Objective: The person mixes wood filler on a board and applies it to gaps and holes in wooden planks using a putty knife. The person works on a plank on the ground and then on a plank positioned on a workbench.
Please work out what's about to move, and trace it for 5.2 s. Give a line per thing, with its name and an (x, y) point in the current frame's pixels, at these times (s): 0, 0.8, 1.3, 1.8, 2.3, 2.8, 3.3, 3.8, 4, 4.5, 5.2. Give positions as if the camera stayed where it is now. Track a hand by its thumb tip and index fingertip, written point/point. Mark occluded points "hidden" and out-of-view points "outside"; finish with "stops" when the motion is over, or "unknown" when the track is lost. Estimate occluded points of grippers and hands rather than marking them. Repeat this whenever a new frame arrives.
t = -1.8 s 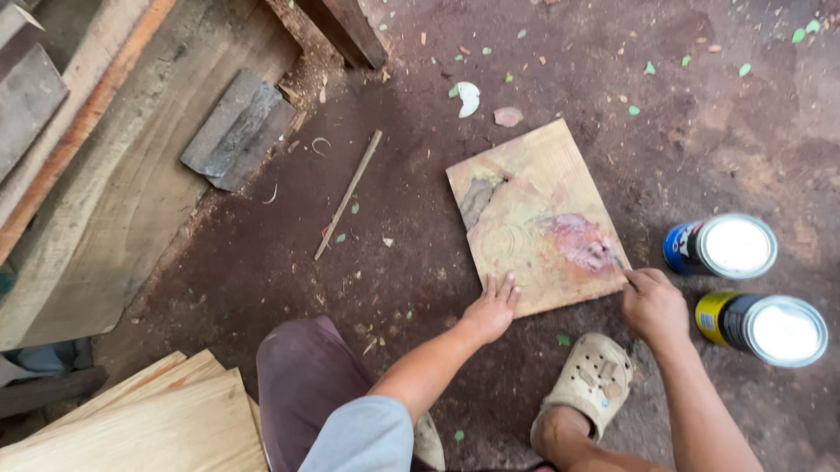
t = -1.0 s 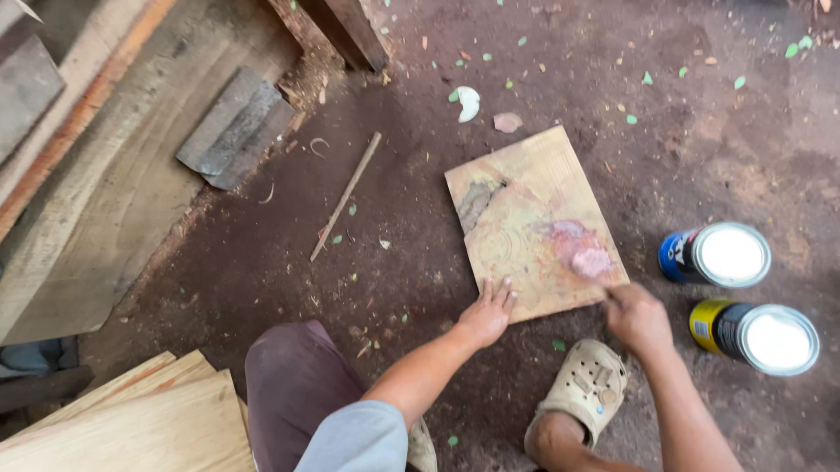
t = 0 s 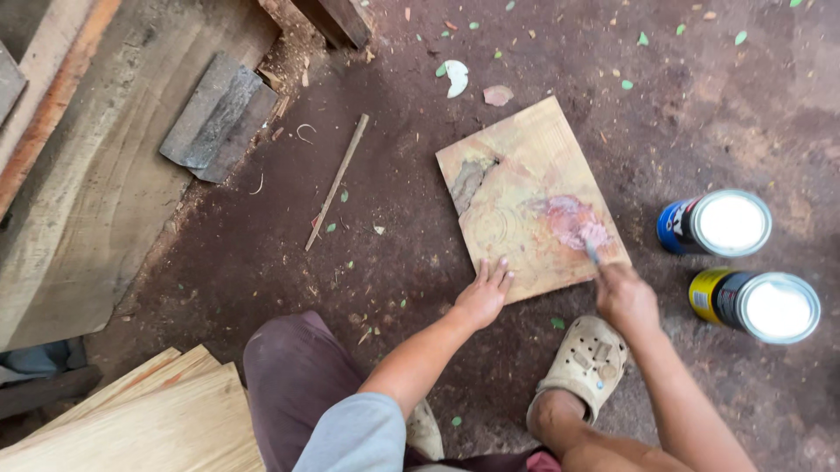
black-handled knife: (596, 260) (625, 259) (627, 271) (630, 267) (625, 275) (613, 272) (614, 273) (632, 246) (619, 257) (624, 246) (614, 262)
right hand: (602, 275)/(602, 266) (622, 273)/(622, 263) (621, 290)/(620, 276) (634, 293)/(626, 271) (651, 293)/(635, 277) (637, 293)/(628, 280) (641, 290)/(619, 273) (652, 269)/(642, 253) (628, 270)/(626, 256) (637, 264)/(633, 250) (630, 292)/(617, 269)

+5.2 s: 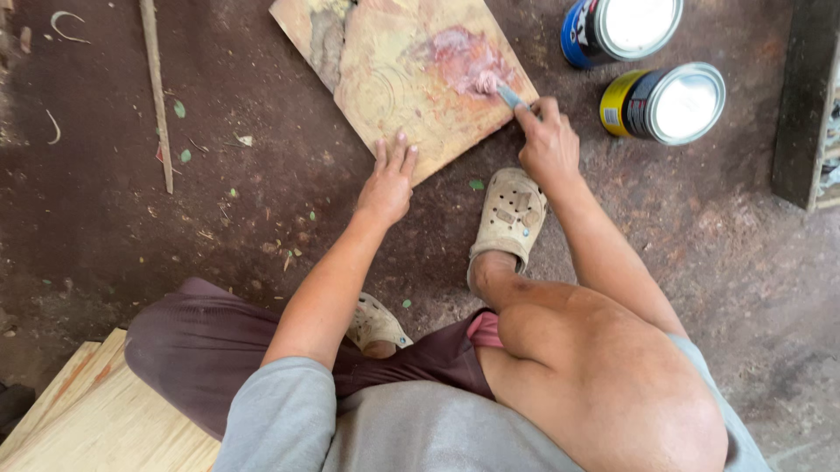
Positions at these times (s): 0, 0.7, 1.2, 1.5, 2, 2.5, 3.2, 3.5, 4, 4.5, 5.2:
square wooden mixing board with pink filler: (404, 66) (409, 49) (402, 53) (401, 63) (405, 47) (406, 59) (398, 60) stops
black-handled knife: (514, 101) (540, 83) (541, 72) (536, 76) (535, 123) (527, 143) (541, 142) (503, 138) (504, 135) (556, 134) (501, 120)
left hand: (404, 191)/(413, 148) (424, 204)/(416, 154) (411, 200)/(389, 135) (382, 192)/(373, 136) (379, 188)/(372, 116) (376, 187)/(373, 115) (379, 187)/(378, 125) (381, 189)/(381, 126) (379, 186)/(380, 119) (391, 186)/(388, 126) (396, 177)/(394, 132)
right hand: (535, 133)/(518, 109) (548, 111)/(552, 89) (543, 102)/(543, 90) (537, 108)/(537, 92) (536, 151)/(547, 117) (530, 170)/(540, 134) (548, 182)/(542, 155) (522, 175)/(521, 145) (537, 168)/(527, 148) (581, 163)/(574, 135) (533, 133)/(520, 114)

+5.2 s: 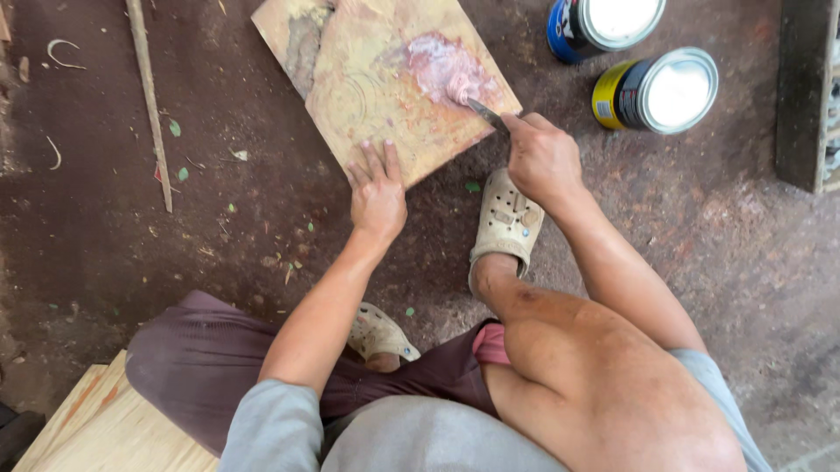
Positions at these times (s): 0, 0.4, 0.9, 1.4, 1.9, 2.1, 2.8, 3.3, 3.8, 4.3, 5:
square wooden mixing board with pink filler: (387, 69) (381, 72) (384, 73) (371, 63) (211, 158) outside hidden hidden hidden hidden hidden
black-handled knife: (491, 117) (509, 106) (598, 54) (535, 23) outside hidden hidden hidden hidden hidden hidden
left hand: (391, 182)/(385, 136) (389, 186)/(384, 147) (378, 202)/(367, 141) (306, 125)/(318, 134) (190, 284)/(231, 277) outside unknown
right hand: (524, 128)/(509, 110) (531, 135)/(515, 125) (563, 75)/(546, 82) (507, 76)/(489, 67) (403, 164)/(374, 107) unknown

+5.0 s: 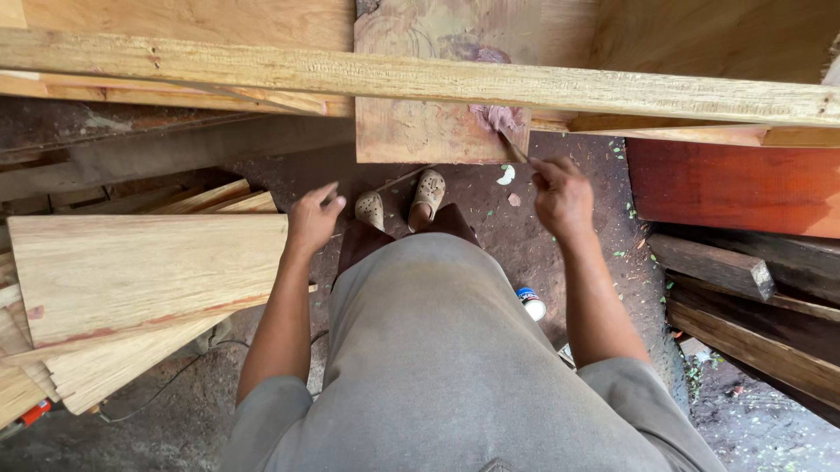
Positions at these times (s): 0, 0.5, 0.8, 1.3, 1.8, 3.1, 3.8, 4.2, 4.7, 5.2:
black-handled knife: (517, 152) (500, 144) (496, 149) (567, 174) (688, 162) hidden (129, 164) outside outside outside
left hand: (342, 201)/(334, 183) (312, 255)/(304, 245) (312, 243)/(304, 235) (144, 199)/(143, 187) outside (56, 104)/(88, 102) outside outside outside outside
right hand: (538, 169)/(534, 158) (525, 161)/(520, 151) (510, 167)/(509, 153) (518, 177)/(523, 182) (662, 124)/(646, 136) (714, 126)/(675, 114) (140, 179)/(140, 169) outside outside outside

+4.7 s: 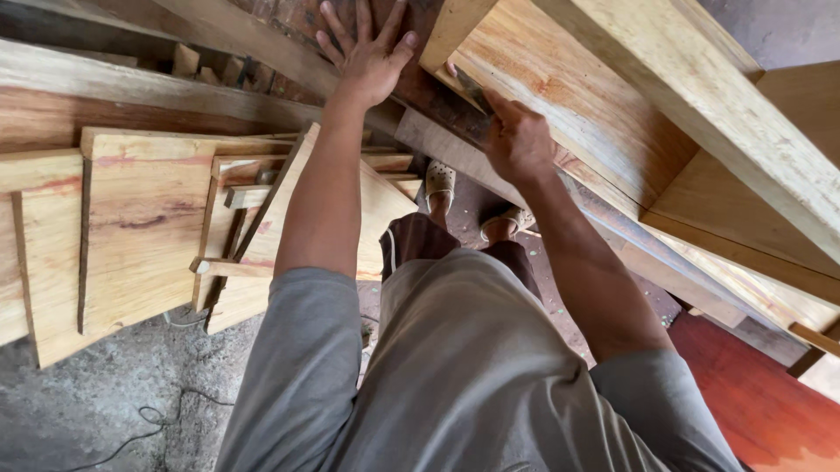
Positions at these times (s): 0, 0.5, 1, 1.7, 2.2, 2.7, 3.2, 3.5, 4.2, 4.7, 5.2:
black-handled knife: (476, 93) (512, 105) (484, 89) (474, 85) (497, 103) (512, 122) (524, 141) (517, 142) (495, 116) (499, 115) (505, 122)
left hand: (413, 45)/(398, 8) (422, 49)/(402, 4) (430, 75)/(404, 16) stops
right hand: (496, 119)/(486, 90) (526, 124)/(517, 99) (509, 113)/(499, 100) (504, 107)/(490, 98) (512, 127)/(503, 113) (534, 149)/(522, 134) (532, 163)/(532, 148) (523, 161)/(523, 145) (514, 147)/(501, 128) (518, 147)/(508, 122) (526, 147)/(513, 124)

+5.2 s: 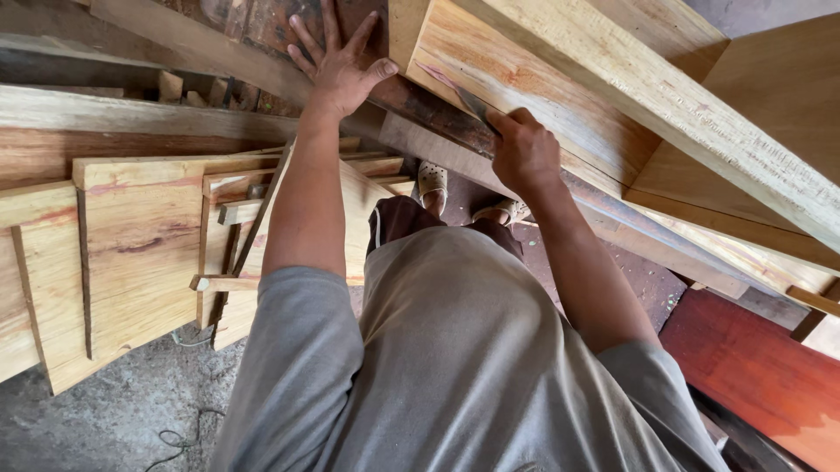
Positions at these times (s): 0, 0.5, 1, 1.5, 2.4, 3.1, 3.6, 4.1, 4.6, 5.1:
black-handled knife: (479, 111) (477, 112) (446, 87) (508, 119) (445, 100) (480, 113) (496, 116) (501, 112) stops
right hand: (501, 134)/(487, 113) (499, 133)/(485, 112) (476, 111)/(458, 92) (518, 136)/(507, 119) (465, 135)/(459, 96) (497, 144)/(490, 127) (511, 150)/(504, 115) (520, 125)/(502, 110) (535, 129)/(510, 111) (522, 119)/(513, 110)

